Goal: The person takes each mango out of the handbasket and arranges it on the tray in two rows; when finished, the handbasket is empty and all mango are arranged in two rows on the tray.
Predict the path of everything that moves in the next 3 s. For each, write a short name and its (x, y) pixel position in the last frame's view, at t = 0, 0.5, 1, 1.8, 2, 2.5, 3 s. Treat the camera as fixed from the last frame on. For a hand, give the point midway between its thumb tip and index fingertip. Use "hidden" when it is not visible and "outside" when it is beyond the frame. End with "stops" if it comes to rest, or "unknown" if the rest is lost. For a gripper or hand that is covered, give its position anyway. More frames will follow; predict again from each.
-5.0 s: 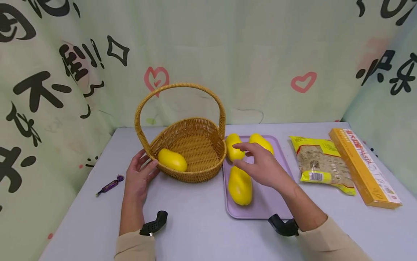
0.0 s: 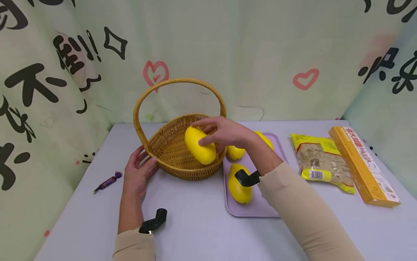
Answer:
yellow mango: (200, 145) (217, 141) (236, 144) (264, 163) (268, 169) (271, 181) (271, 185)
right hand: (201, 135) (219, 130) (239, 134) (267, 150) (270, 156) (272, 169) (273, 171)

